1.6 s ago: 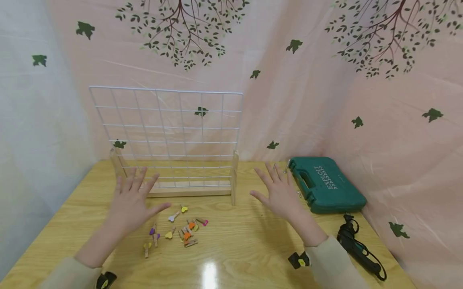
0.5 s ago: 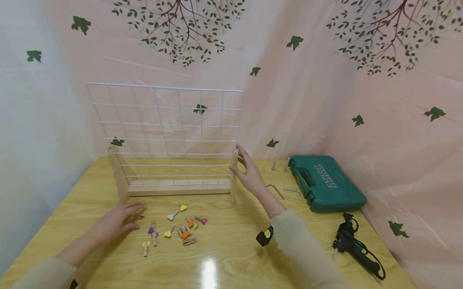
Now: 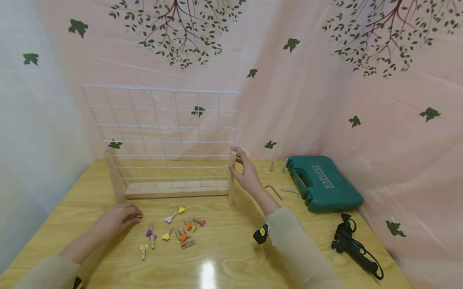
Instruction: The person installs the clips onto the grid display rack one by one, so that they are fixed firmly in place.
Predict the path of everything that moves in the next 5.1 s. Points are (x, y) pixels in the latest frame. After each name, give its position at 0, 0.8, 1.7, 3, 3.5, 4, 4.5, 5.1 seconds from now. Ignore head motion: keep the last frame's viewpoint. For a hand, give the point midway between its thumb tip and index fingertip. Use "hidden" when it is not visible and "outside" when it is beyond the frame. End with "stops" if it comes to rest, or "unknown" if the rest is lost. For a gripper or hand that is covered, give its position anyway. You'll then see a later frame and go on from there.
pale pink heart clothespin: hidden (103, 162) (99, 149) (101, 145) stops
purple heart clothespin: (149, 231) (149, 231) (149, 231) (149, 231) (149, 231) (149, 227) (140, 215) (119, 171)
left hand: (141, 218) (107, 159) (97, 147) (102, 150) (151, 215) (154, 227) (152, 217) (123, 169)

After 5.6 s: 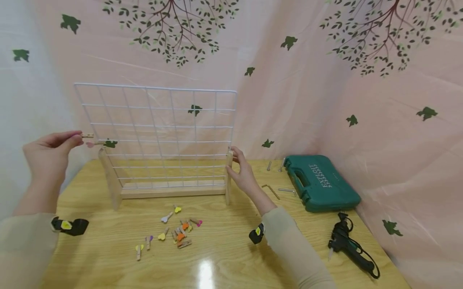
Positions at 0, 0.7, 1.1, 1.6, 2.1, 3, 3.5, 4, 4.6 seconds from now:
yellow heart clothespin: (139, 251) (139, 251) (139, 251) (139, 251) (139, 251) (137, 227) (105, 154) (73, 118) (81, 117)
left hand: (81, 133) (78, 126) (79, 128) (113, 174) (144, 238) (143, 228) (108, 156) (66, 117) (75, 116)

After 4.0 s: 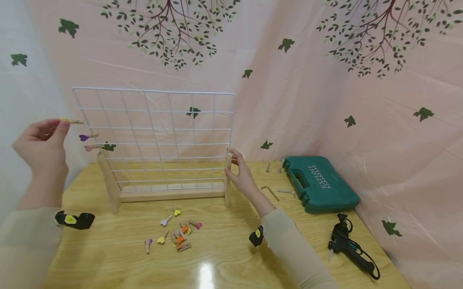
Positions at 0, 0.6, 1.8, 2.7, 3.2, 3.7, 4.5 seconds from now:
purple heart clothespin: (148, 245) (148, 245) (148, 245) (138, 222) (122, 168) (72, 115) (74, 102)
left hand: (64, 120) (73, 119) (156, 241) (145, 223) (127, 170) (64, 111) (59, 96)

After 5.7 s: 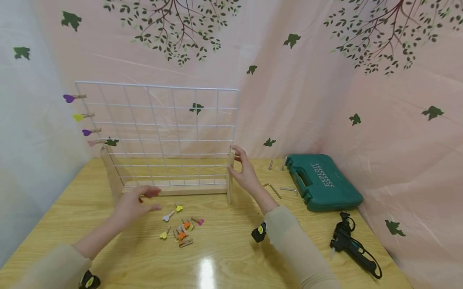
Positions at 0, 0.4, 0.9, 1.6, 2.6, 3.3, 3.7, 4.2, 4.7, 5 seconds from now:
yellow heart clothespin: (164, 234) (164, 233) (165, 228) (141, 160) (86, 77) stops
left hand: (163, 198) (167, 236) (167, 231) (141, 156) (80, 61) (88, 67) (145, 134) (175, 201) (171, 220) (170, 215)

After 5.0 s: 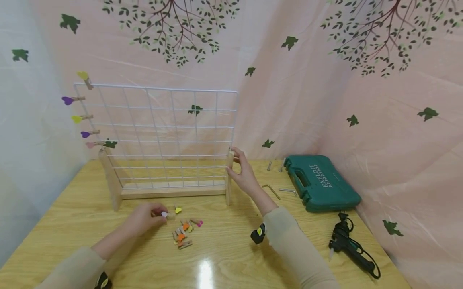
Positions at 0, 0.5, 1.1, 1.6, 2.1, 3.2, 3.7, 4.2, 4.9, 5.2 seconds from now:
pale blue heart clothespin: (166, 214) (158, 188) (127, 120) (110, 77) (114, 82) stops
yellow heart clothespin: (177, 210) (177, 210) (177, 210) (177, 210) (177, 210) (177, 210) (178, 209) (173, 203) (167, 183) (147, 136)
left hand: (169, 216) (163, 183) (129, 111) (109, 66) (114, 73) (181, 189) (182, 211) (180, 209) (171, 178) (147, 128)

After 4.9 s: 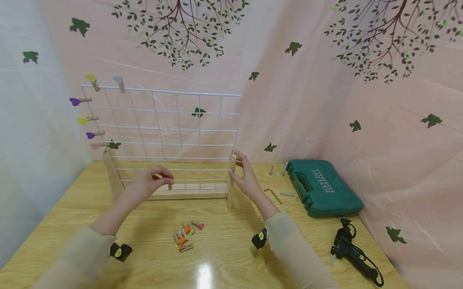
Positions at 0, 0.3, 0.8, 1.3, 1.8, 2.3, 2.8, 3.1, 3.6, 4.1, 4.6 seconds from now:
yellow heart clothespin: (170, 185) (152, 137) (143, 84) (144, 88) (143, 84) stops
left hand: (174, 180) (152, 129) (142, 71) (145, 77) (141, 99) (132, 160) (106, 162) (114, 163) (115, 170) stops
right hand: (232, 161) (231, 161) (232, 161) (232, 161) (232, 161) (232, 161) (232, 161) (232, 161) (233, 162) (214, 190) (200, 226)

